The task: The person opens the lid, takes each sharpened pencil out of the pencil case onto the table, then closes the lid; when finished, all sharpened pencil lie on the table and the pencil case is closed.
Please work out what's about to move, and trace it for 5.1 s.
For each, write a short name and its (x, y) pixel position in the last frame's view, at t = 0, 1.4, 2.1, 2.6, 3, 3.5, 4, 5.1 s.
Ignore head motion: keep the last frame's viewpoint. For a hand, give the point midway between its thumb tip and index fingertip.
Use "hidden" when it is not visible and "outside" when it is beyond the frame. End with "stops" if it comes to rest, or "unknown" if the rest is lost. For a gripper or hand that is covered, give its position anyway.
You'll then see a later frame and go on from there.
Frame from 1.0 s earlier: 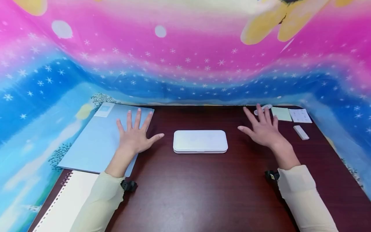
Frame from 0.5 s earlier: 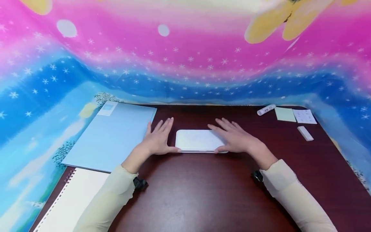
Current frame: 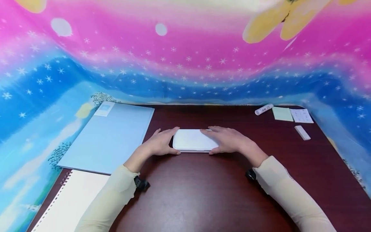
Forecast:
white hinged pencil case: (199, 140) (199, 132) (198, 129) stops
right hand: (201, 141) (220, 112) (212, 121) (206, 118) (206, 118) (206, 118) (207, 131) (203, 136)

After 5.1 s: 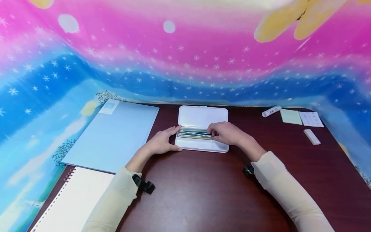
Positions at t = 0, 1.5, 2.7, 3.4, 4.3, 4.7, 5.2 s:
teal green pencil: hidden (239, 124) (260, 132) (265, 133) stops
right hand: (208, 137) (249, 124) (268, 133) (256, 126) (215, 134) (211, 137) (212, 138)

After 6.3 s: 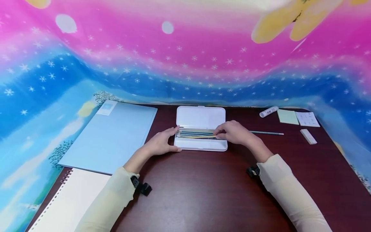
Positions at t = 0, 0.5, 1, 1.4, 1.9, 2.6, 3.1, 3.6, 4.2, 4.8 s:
yellow pencil: (201, 135) (210, 131) (224, 129) (232, 128) (248, 129) (261, 136) (261, 135) (261, 135) (265, 135) (265, 135)
right hand: (212, 136) (222, 130) (235, 129) (243, 128) (261, 130) (271, 136) (272, 136) (272, 134) (245, 125) (214, 128)

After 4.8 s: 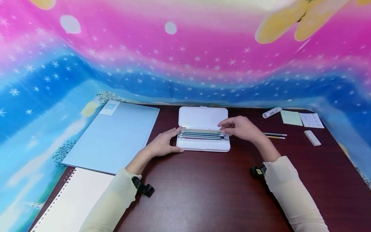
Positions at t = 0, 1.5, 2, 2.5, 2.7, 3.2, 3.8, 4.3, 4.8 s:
red pencil: hidden (201, 138) (211, 132) (227, 127) (235, 127) (249, 130) (261, 136) stops
right hand: (217, 129) (210, 140) (221, 132) (237, 128) (244, 128) (258, 132) (270, 138) (271, 139) (269, 136)

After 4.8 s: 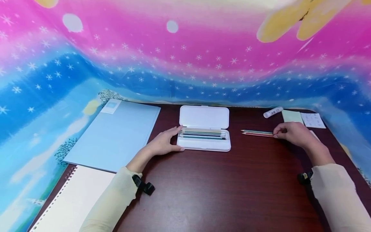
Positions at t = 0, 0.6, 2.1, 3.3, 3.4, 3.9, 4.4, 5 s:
red pencil: (263, 135) (277, 138) stops
blue pencil: (203, 137) (203, 137) (201, 136) (220, 129) (223, 128) (241, 132) (258, 135) (265, 137)
right hand: (271, 136) (240, 127) (212, 140) (234, 130) (237, 130) (253, 133) (269, 136) (275, 138)

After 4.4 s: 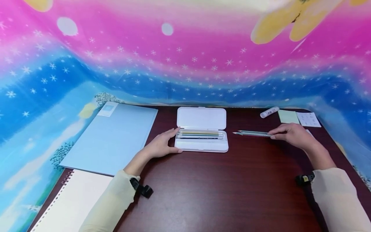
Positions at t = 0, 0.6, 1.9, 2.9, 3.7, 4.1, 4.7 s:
blue pencil: (254, 135) (261, 137) (270, 139) stops
black and white pencil: (200, 138) (200, 138) (200, 138) (198, 139) (207, 134) (217, 133) (237, 129)
right hand: (265, 136) (271, 138) (224, 132) (210, 141) (221, 133) (232, 132) (251, 130)

